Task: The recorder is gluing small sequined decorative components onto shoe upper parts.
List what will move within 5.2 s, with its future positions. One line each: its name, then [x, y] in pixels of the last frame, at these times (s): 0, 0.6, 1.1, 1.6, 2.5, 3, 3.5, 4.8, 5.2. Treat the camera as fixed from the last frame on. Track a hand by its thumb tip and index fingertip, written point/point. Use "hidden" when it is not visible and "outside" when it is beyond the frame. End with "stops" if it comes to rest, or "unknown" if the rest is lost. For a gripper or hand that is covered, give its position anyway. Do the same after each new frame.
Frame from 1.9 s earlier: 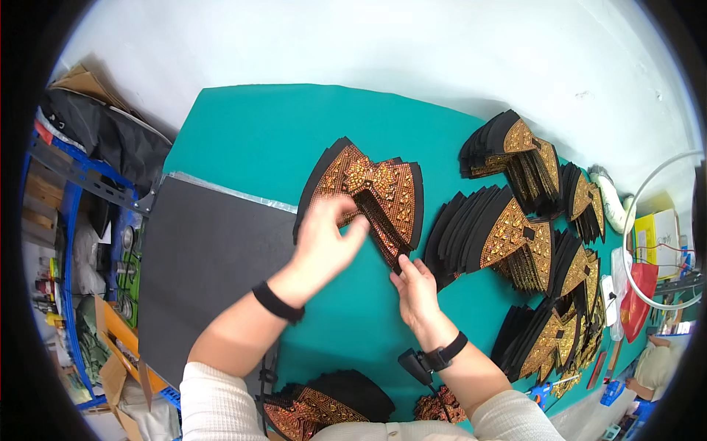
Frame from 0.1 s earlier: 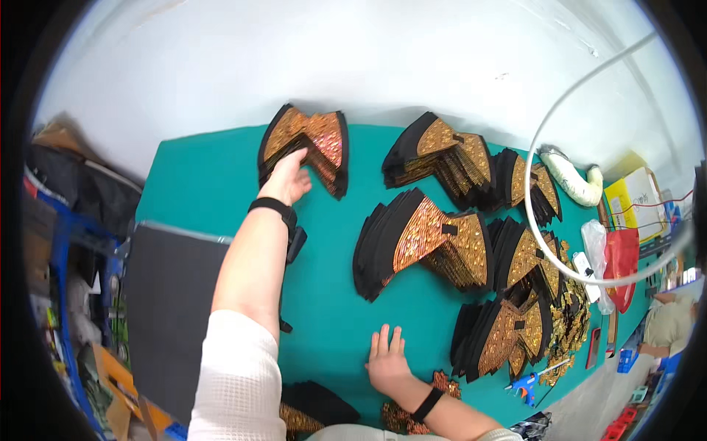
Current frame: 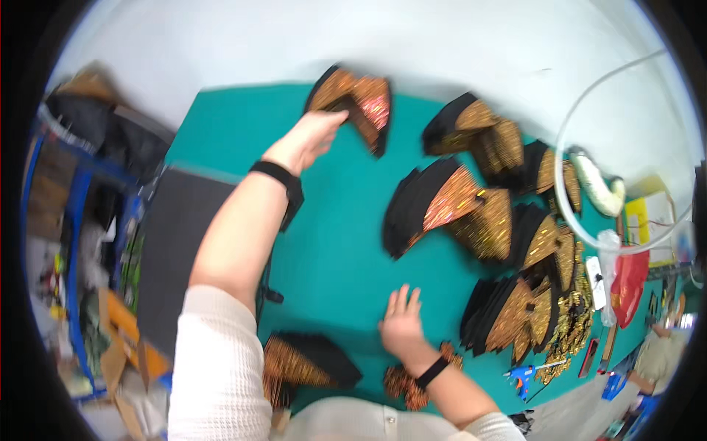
stack of sequined shoe uppers with center ornaments: [293, 367] [293, 367] [291, 349] [292, 348] [294, 345] [306, 251] [326, 147] [340, 129] [340, 129]
left hand: [344, 114]/[332, 119] [232, 382]/[242, 376] [264, 369]/[277, 361] [264, 363]/[272, 355] [268, 356]/[271, 343] [267, 255]/[276, 246] [290, 147]/[296, 148] [282, 148]/[265, 138] [338, 295]/[343, 274]
right hand: [382, 322]/[397, 293] [359, 321]/[379, 307] [327, 350]/[356, 322] [324, 354]/[342, 340] [328, 357]/[341, 337] [346, 277]/[348, 263] [359, 167]/[360, 166] [324, 218]/[364, 205] [386, 367]/[395, 350]

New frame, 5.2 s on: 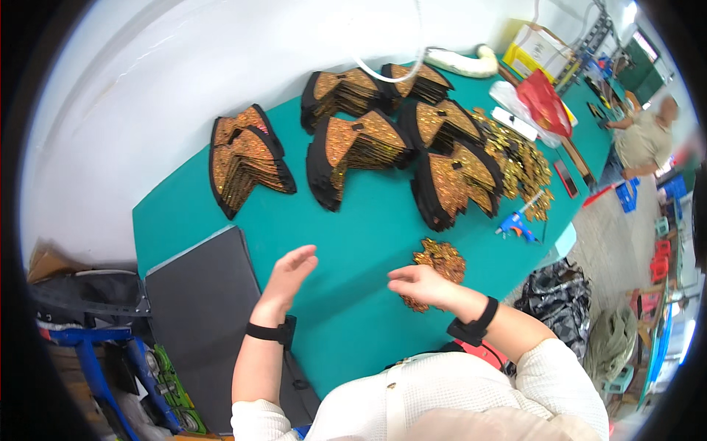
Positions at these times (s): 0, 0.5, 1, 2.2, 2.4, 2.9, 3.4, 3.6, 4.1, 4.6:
left hand: [313, 256]/[309, 246] [388, 261]/[379, 252] [455, 220]/[409, 197] [436, 195]/[424, 197] [436, 196]/[424, 199] [438, 204]/[423, 201] [438, 200]/[421, 197] [438, 204]/[420, 198] [444, 201]/[427, 190] [427, 182]/[418, 180]
right hand: [391, 286]/[391, 275] [508, 250]/[504, 247] [479, 205]/[488, 159] [487, 181]/[485, 175] [490, 181]/[492, 189] [486, 180]/[482, 174] [485, 183]/[480, 176] [486, 186]/[480, 170] [493, 183]/[488, 163] [491, 150]/[480, 141]

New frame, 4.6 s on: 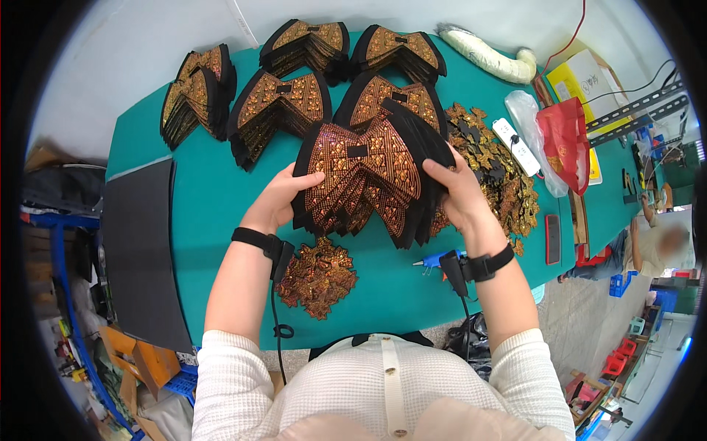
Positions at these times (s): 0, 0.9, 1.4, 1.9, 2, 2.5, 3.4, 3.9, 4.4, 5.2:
stack of sequined shoe uppers with bare black centers: [363, 160] [363, 154] [348, 175] [395, 258] [409, 263] [395, 305] [399, 301] [391, 306] [389, 303] [387, 300]
left hand: [323, 173]/[325, 165] [308, 162]/[311, 155] [286, 192]/[312, 174] [325, 261]/[368, 244] [342, 270]/[369, 246] [361, 321]/[361, 296] [367, 327]/[357, 300] [362, 326]/[352, 295] [380, 358]/[372, 338] [420, 345]/[414, 321]
right hand: [428, 162]/[427, 145] [415, 170]/[432, 148] [390, 198]/[409, 142] [455, 314]/[479, 261] [466, 313]/[486, 272] [426, 325]/[432, 308] [444, 309]/[441, 287] [440, 313]/[439, 294] [438, 307]/[452, 289] [385, 276]/[399, 266]

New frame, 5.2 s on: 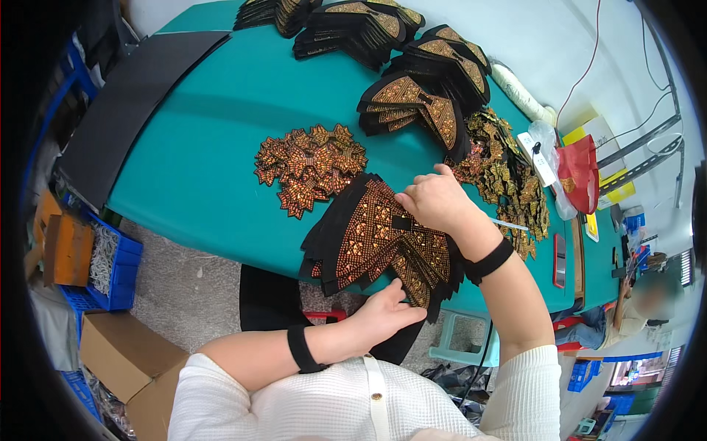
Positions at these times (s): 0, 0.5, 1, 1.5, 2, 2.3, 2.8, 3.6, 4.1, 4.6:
stack of sequined shoe uppers with bare black centers: [392, 229] [390, 238] [389, 239] [389, 232] [392, 236] [389, 235] [383, 234] [380, 238] [379, 243] [397, 265]
left hand: [424, 308]/[414, 284] [407, 299]/[387, 268] [399, 308]/[385, 274] [403, 309]/[404, 277] [390, 314]/[395, 284] [395, 312]/[389, 293] [393, 305]/[396, 282] [383, 306]/[391, 298] [392, 307]/[394, 277] [393, 352]/[407, 310]
right hand: [399, 197]/[414, 203] [432, 171]/[427, 171] [439, 289]/[452, 268] [440, 289]/[452, 261] [420, 299]/[442, 262] [424, 289]/[448, 257] [449, 292]/[451, 267] [419, 306]/[438, 273] [441, 301]/[447, 268] [451, 312]/[461, 285]

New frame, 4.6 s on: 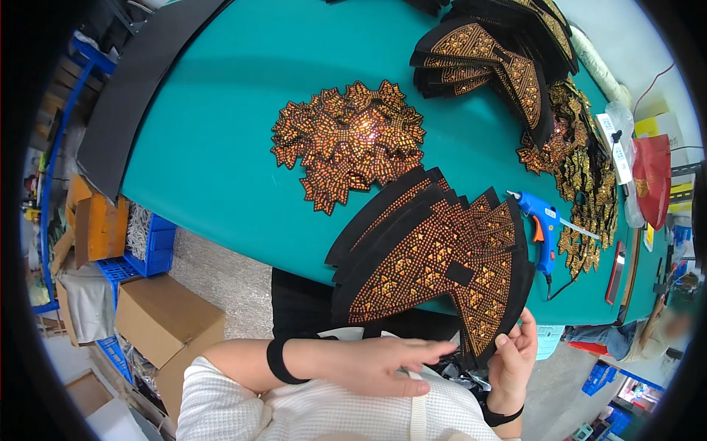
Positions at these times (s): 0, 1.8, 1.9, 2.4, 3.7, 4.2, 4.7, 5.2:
stack of sequined shoe uppers with bare black centers: [451, 268] [446, 253] [443, 251] [431, 241] [492, 246] [487, 260] [503, 245] [485, 260]
left hand: [425, 387]/[453, 335] [396, 254]/[393, 219] [392, 254]/[390, 220] [378, 245]/[376, 222] [402, 285]/[434, 174] [404, 279]/[443, 196] [412, 264]/[447, 183] [400, 272]/[432, 192]
right hand: [499, 337]/[517, 303] [499, 287]/[500, 266] [491, 282]/[495, 263] [475, 262]/[497, 239] [529, 320]/[561, 248] [566, 263]/[576, 239] [574, 300]/[573, 228] [509, 302]/[570, 240]

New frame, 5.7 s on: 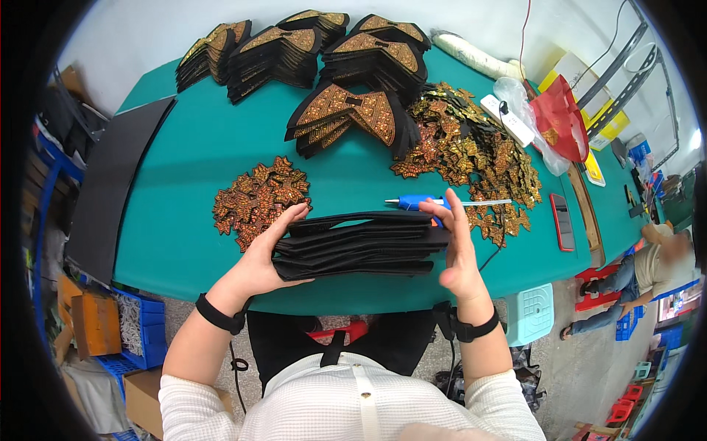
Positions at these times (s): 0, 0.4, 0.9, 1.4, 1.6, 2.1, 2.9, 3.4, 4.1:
stack of sequined shoe uppers with bare black centers: [360, 245] [360, 241] [360, 236] [356, 231] [355, 234] [357, 233] [358, 249] [359, 242] [356, 243]
left hand: [314, 282]/[304, 203] [315, 285]/[298, 198] [314, 275]/[306, 206] [314, 276]/[304, 204] [314, 276]/[303, 207] [311, 273]/[304, 218] [315, 280]/[308, 216] [316, 280]/[311, 215] [323, 277]/[298, 208]
right hand: [422, 280]/[446, 193] [436, 241]/[432, 193] [411, 267]/[432, 195] [390, 270]/[436, 197] [386, 270]/[431, 197] [438, 239]/[439, 218] [417, 265]/[422, 215] [419, 236]/[417, 210] [386, 241]/[420, 199]

